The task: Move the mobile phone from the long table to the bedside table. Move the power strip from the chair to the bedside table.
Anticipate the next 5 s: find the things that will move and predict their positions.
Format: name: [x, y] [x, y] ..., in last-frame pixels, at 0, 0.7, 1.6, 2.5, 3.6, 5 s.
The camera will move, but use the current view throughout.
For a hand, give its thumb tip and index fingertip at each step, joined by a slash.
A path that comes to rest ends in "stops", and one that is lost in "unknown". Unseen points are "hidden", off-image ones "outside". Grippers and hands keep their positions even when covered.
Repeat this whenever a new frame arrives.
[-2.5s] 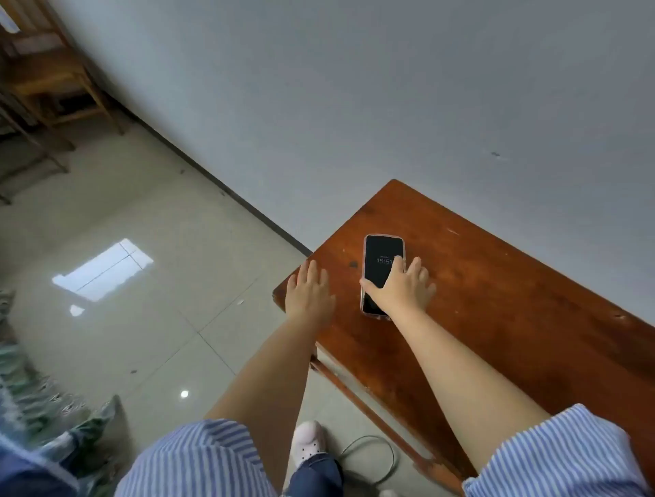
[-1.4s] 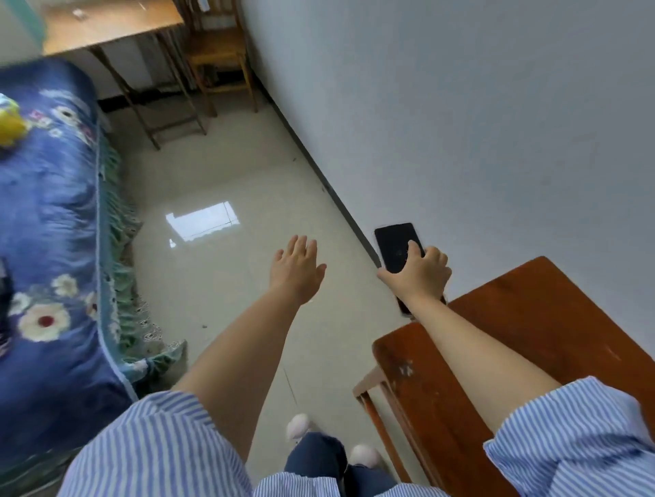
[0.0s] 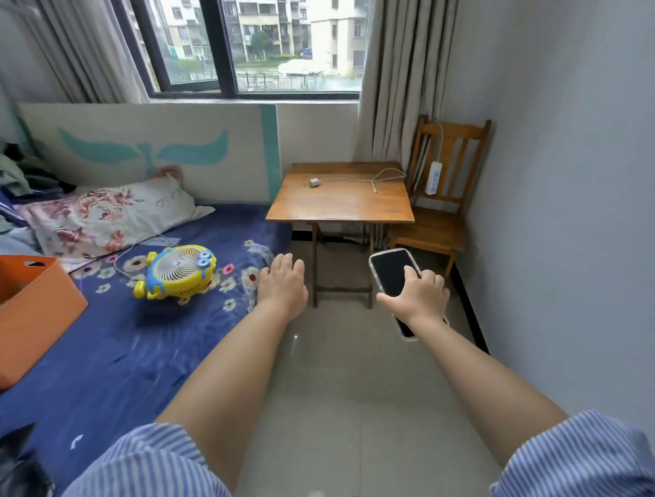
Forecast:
black phone in clear case: [405, 289] [353, 175] [307, 188] [299, 195] stops
left hand: [299, 284]/[296, 266] [295, 177]/[292, 171] [281, 197]/[277, 196] [292, 194]/[288, 190] [425, 133]/[425, 128] [431, 122]/[434, 125]
right hand: [379, 293]/[406, 272] [338, 174]/[354, 167] [297, 189]/[307, 186] [306, 182]/[310, 183] [460, 126]/[464, 126] [453, 132]/[452, 129]

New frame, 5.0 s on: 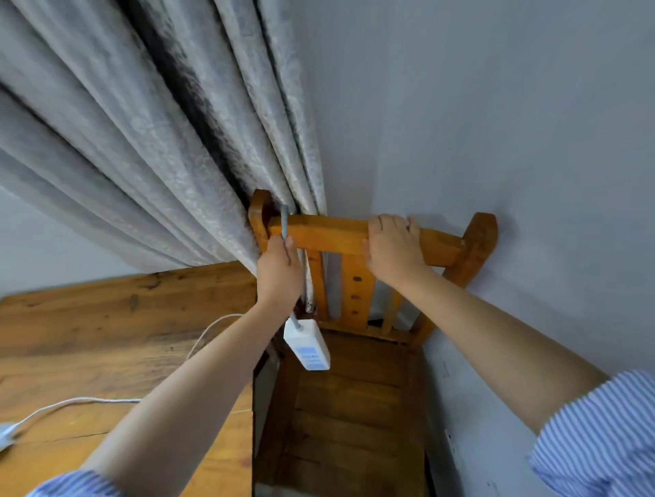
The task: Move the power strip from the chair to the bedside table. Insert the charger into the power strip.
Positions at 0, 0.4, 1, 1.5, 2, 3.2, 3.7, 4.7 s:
white power strip: [308, 344] [242, 311] [181, 488] outside outside [38, 362] [77, 360] [38, 378]
white charging cable: [194, 346] [194, 346] [194, 346] [194, 346] [194, 346] [194, 346] [194, 346] [180, 408]
left hand: [288, 233]/[296, 256] [217, 183]/[226, 205] [177, 306]/[183, 332] outside outside [101, 343]/[120, 329] [137, 345]/[145, 339] outside
right hand: [372, 243]/[371, 222] [366, 237]/[358, 213] [312, 269]/[313, 242] outside outside [160, 351]/[173, 346] [197, 349]/[205, 339] [91, 413]/[94, 411]

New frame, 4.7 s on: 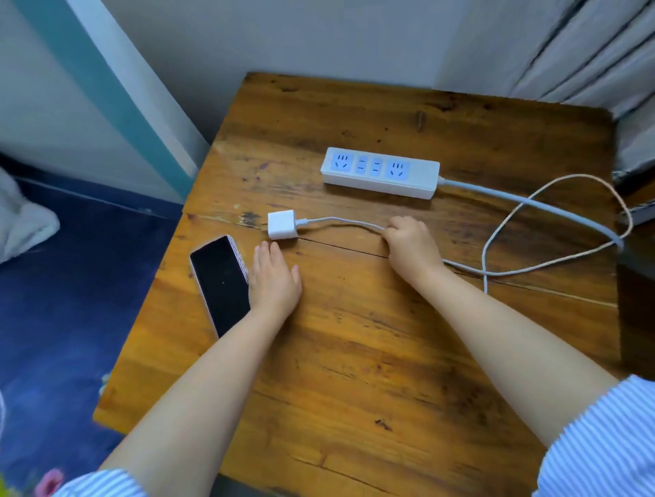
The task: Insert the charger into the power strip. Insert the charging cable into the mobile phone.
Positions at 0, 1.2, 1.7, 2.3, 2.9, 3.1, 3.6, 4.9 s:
white charger plug: [281, 224] [399, 174] [382, 164] hidden hidden hidden [378, 161] [378, 161]
white charging cable: [484, 273] [496, 220] [484, 268] [531, 175] [533, 174] [538, 172] [484, 259] [460, 331]
left hand: [293, 261]/[268, 238] [312, 254]/[283, 231] [311, 253]/[283, 231] [307, 256]/[279, 234] [311, 254]/[283, 232] [312, 254]/[283, 232] [318, 257]/[296, 236] [262, 291]/[209, 300]
right hand: [398, 236]/[389, 236] [401, 181]/[402, 166] [386, 151]/[376, 145] [366, 165]/[361, 162] [365, 170]/[359, 161] [368, 169]/[360, 154] [491, 316]/[462, 292] [329, 343]/[328, 331]

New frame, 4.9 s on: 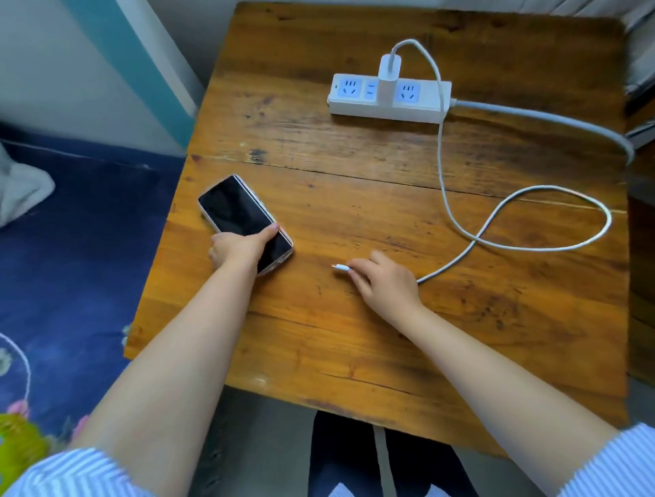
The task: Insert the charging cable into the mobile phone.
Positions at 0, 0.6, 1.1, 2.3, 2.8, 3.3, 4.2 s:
black phone in clear case: [245, 222] [275, 209] [281, 206] [276, 222] [278, 239] [274, 252] [229, 204]
white charging cable: [477, 239] [468, 243] [467, 241] [461, 242] [469, 239] [461, 243] [418, 226]
left hand: [276, 223]/[222, 238] [292, 205]/[275, 214] [295, 201]/[277, 213] [286, 261]/[312, 199] [298, 268]/[314, 205] [295, 281]/[308, 220] [271, 241]/[270, 176]
right hand: [348, 264]/[346, 256] [348, 232]/[344, 230] [352, 218]/[350, 215] [332, 246]/[330, 246] [343, 252]/[340, 251] [337, 264]/[334, 263] [353, 263]/[353, 233]

